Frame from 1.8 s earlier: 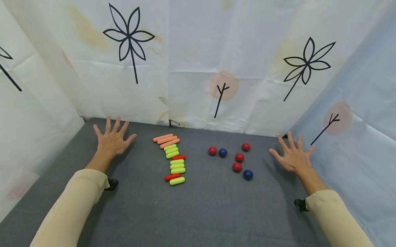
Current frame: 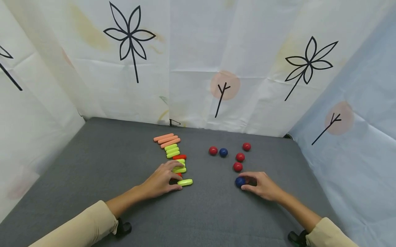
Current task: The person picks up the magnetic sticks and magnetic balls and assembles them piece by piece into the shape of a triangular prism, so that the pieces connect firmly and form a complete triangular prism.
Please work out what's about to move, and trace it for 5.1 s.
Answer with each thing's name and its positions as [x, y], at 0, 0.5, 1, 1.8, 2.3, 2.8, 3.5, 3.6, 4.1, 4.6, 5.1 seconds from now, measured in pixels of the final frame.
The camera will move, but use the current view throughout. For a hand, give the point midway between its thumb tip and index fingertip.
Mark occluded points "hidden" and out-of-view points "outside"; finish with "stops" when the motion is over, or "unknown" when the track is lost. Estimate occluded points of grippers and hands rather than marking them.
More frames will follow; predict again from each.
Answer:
yellow-green magnetic stick: [185, 183] [207, 182] [214, 183] [215, 182] [216, 181] [215, 180] stops
blue magnetic ball: [240, 183] [228, 184] [226, 184] [228, 182] [228, 183] [227, 182] [227, 184] [227, 184] [225, 185] [223, 187] [223, 188]
red magnetic ball: [213, 151] [213, 151] [213, 151] [214, 150] [207, 160] [200, 177] [204, 174] [205, 174] [205, 172] [207, 169] [210, 168]
red magnetic stick: [179, 176] [179, 176] [179, 176] [179, 176] [179, 176] [179, 176] [179, 176] [179, 176] [174, 178] [201, 189] [212, 189]
left hand: [181, 188] [203, 185] [211, 183] [216, 149] [209, 159] [202, 176] [190, 169] [183, 169] [173, 177] [199, 188] [207, 187]
right hand: [239, 183] [226, 185] [224, 184] [225, 184] [226, 184] [225, 184] [225, 185] [224, 185] [223, 188] [221, 190] [221, 191]

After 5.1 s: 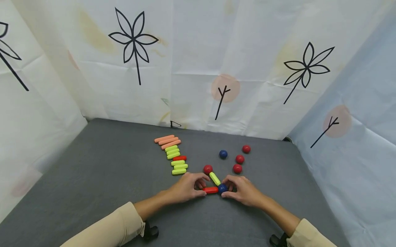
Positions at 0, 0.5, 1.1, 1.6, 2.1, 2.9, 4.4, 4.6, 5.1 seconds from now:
yellow-green magnetic stick: [179, 172] [179, 172] [195, 177] [204, 174] stops
blue magnetic ball: [223, 154] [223, 154] [223, 154] [223, 154] [223, 154] [223, 154] [196, 185] stops
left hand: [206, 188] [176, 173] [193, 178] [200, 176] [199, 173] [223, 152] [196, 186] stops

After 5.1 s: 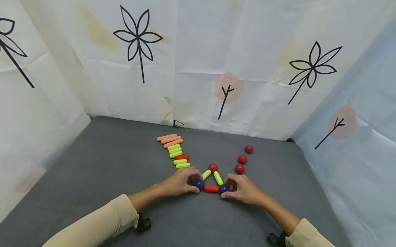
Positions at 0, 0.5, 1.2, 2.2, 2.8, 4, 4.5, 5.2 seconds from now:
yellow-green magnetic stick: [183, 165] [183, 165] [183, 165] hidden [184, 166] [214, 159] stops
yellow-green magnetic stick: [180, 162] [180, 162] [180, 162] [180, 162] hidden hidden [182, 163] [203, 177]
left hand: [200, 187] [199, 188] [199, 187] [196, 178] [184, 168] [194, 155] [181, 164] [203, 174]
right hand: [222, 192] [221, 190] [210, 165] [219, 174] [222, 183] stops

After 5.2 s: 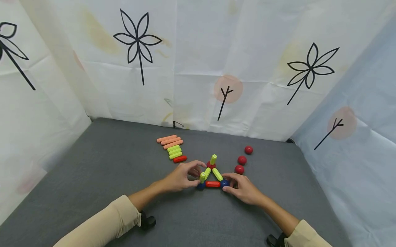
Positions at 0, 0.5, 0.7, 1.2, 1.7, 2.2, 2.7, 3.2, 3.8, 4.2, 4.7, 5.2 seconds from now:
red magnetic ball: [239, 169] [239, 169] [239, 169] [221, 164] [205, 172] stops
red magnetic ball: [242, 161] [242, 161] [242, 161] [242, 161] [242, 161] [242, 160] [236, 154] [215, 155] stops
left hand: [202, 175] [201, 185] [201, 185] [200, 186] [200, 185] [200, 186] [200, 186] [200, 186] [199, 186] [199, 184] [177, 154] [169, 145]
right hand: [221, 184] [233, 172] [239, 168] [219, 167] [207, 171] [240, 154] [235, 155] [215, 155] [220, 163] [221, 183] stops

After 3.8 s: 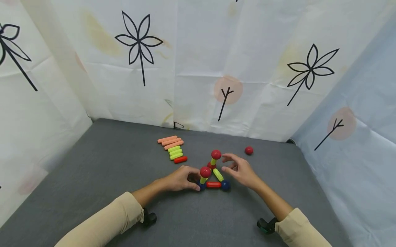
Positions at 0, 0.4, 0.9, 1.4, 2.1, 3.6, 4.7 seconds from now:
long peach magnetic stick: [174, 145] [174, 145] [174, 145] [175, 144] [175, 139] [211, 166] [212, 167]
left hand: [200, 187] [200, 185] [177, 154] [169, 146] [171, 141] [204, 164] [184, 157]
right hand: [221, 164] [222, 183] stops

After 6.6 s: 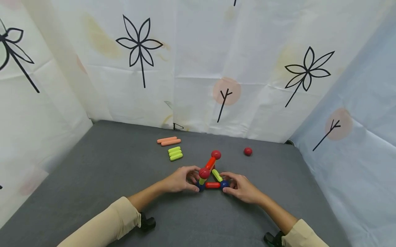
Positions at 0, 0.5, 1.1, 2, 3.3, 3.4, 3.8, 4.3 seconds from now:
blue magnetic ball: [225, 185] [225, 185] [220, 189] [213, 191] [210, 187] stops
red magnetic ball: hidden hidden [213, 169] [218, 169] [225, 172] stops
red magnetic stick: [213, 185] [213, 185] [208, 185] [205, 181] [207, 176] stops
yellow-green magnetic stick: hidden hidden [205, 176] [209, 171] [215, 169] stops
blue magnetic ball: [200, 186] [201, 186] [196, 184] [198, 173] [203, 165] stops
yellow-green magnetic stick: hidden hidden [214, 164] [221, 166] [227, 168] stops
yellow-green magnetic stick: [202, 181] [203, 181] [197, 177] [198, 167] [205, 161] stops
red magnetic ball: [204, 174] [205, 173] [199, 170] [200, 160] [207, 153] stops
red magnetic ball: [216, 155] [216, 155] [217, 156] [224, 159] [231, 162] stops
red magnetic stick: [210, 163] [211, 163] [209, 163] [212, 159] [219, 157] stops
yellow-green magnetic stick: [176, 156] [176, 156] [176, 156] [176, 156] [174, 157] [173, 157] [175, 159] [201, 171]
left hand: [199, 181] [200, 182] [194, 181] [196, 172] [175, 159] [175, 159] [176, 158] [201, 169]
right hand: [220, 184] [220, 184] [216, 186] [218, 171] [224, 175] stops

